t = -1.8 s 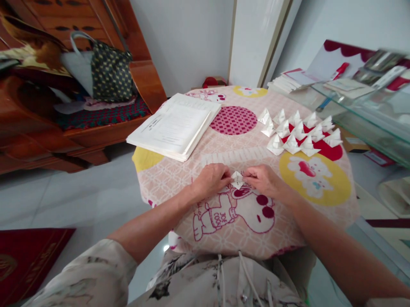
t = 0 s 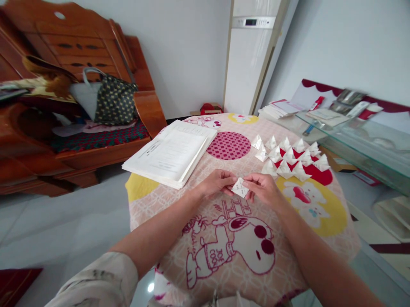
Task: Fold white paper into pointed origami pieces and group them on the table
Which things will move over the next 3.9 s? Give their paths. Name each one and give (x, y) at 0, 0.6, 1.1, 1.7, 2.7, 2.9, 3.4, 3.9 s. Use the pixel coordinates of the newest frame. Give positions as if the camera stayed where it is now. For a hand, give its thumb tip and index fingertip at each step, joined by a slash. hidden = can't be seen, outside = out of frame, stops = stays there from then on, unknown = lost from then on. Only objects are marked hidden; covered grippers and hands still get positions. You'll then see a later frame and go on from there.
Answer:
small folded white paper: (240, 188) (238, 191) (239, 191) (237, 185) (238, 196) (238, 197) (243, 196) (243, 199)
left hand: (242, 180)/(239, 186) (241, 184)/(237, 188) (242, 185)/(239, 189) (237, 177)/(234, 184) (240, 186)/(236, 191) (242, 185)/(236, 193) (237, 199)/(235, 202) (236, 203)/(233, 205)
right hand: (242, 183)/(241, 186) (241, 187)/(242, 190) (242, 186)/(244, 191) (241, 184)/(242, 190) (238, 188)/(242, 196) (238, 190)/(243, 196) (242, 192)/(247, 198) (242, 193)/(246, 198)

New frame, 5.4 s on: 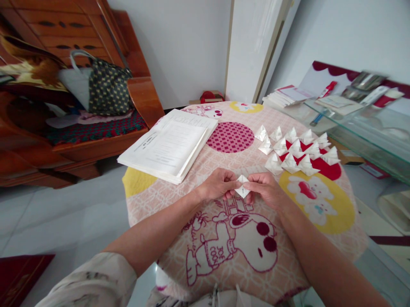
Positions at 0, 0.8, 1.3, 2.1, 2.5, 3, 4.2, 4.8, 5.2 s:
small folded white paper: (242, 187) (239, 194) (245, 179) (238, 181) (234, 185) (231, 185) (236, 184) stops
left hand: (246, 185)/(235, 190) (246, 183)/(238, 187) (243, 181)/(238, 182) (238, 174)/(236, 176) (234, 180)/(236, 173) (236, 180)/(235, 173) (239, 182)/(242, 171) stops
right hand: (243, 185)/(245, 192) (240, 189)/(249, 197) (244, 177)/(245, 183) (247, 182)/(241, 188) (244, 184)/(236, 185) (239, 186)/(232, 188) (239, 182)/(242, 186) (242, 177)/(244, 182) (241, 179)/(242, 190)

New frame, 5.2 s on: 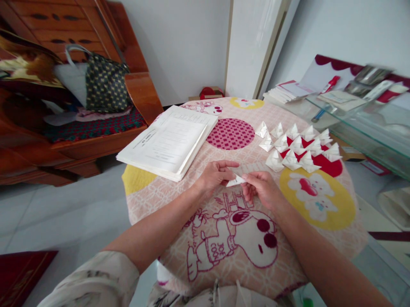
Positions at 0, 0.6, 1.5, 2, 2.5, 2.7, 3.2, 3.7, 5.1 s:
left hand: (237, 177)/(239, 167) (238, 177)/(240, 167) (244, 185)/(240, 190) (244, 187)/(240, 190) (244, 188)/(243, 190) (241, 187)/(240, 189) (242, 192)/(240, 193) (247, 187)/(235, 192) (225, 170)/(232, 164)
right hand: (241, 176)/(243, 187) (239, 180)/(244, 190) (241, 179)/(246, 190) (242, 178)/(247, 190) (242, 178)/(247, 189) (241, 182)/(247, 191) (242, 190)/(250, 197) (243, 189)/(252, 196) (244, 177)/(243, 176)

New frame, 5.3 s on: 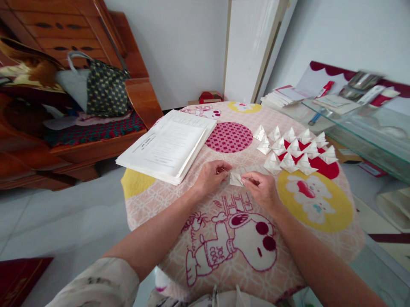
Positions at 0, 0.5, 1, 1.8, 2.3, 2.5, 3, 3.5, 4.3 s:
left hand: (227, 174)/(231, 170) (228, 165)/(232, 165) (238, 175)/(237, 173) (241, 179)/(242, 170) (240, 178)/(242, 170) (239, 178)/(241, 171) (231, 176)/(236, 172) (230, 175)/(240, 170) (237, 174)/(243, 166)
right hand: (243, 180)/(242, 181) (244, 176)/(246, 184) (243, 177)/(245, 185) (244, 176)/(243, 180) (243, 176)/(242, 181) (242, 176)/(242, 181) (236, 182)/(234, 182) (241, 176)/(237, 178) (243, 177)/(238, 173)

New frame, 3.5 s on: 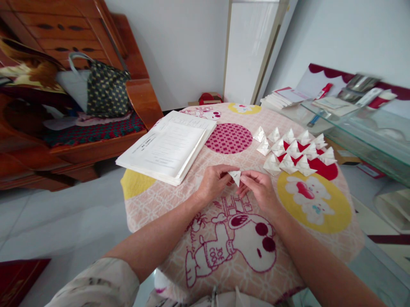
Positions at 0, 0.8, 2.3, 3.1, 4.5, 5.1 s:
small folded white paper: (235, 177) (238, 173) (241, 173) (239, 178) (236, 177) (236, 156)
left hand: (230, 176)/(239, 171) (237, 175)/(243, 167) (233, 170)/(239, 169) (239, 176)/(242, 170) (236, 170)/(239, 167) (234, 151)/(233, 152)
right hand: (240, 177)/(237, 179) (242, 178)/(238, 174) (247, 174)/(244, 171) (244, 181)/(243, 176) (243, 180)/(242, 175) (241, 161)/(241, 158)

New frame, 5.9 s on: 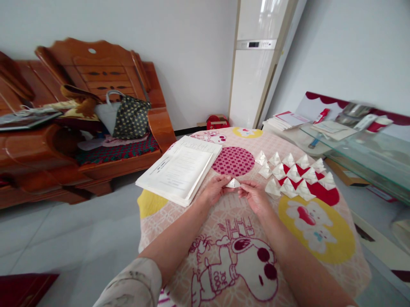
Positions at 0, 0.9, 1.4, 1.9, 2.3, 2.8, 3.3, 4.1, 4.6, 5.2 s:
left hand: (233, 177)/(234, 180) (239, 185)/(237, 184) (240, 189)/(239, 186) (239, 189)/(238, 186) (238, 186)/(237, 183) (236, 183)/(235, 183) (235, 181)/(236, 182) (234, 184)/(233, 180) stops

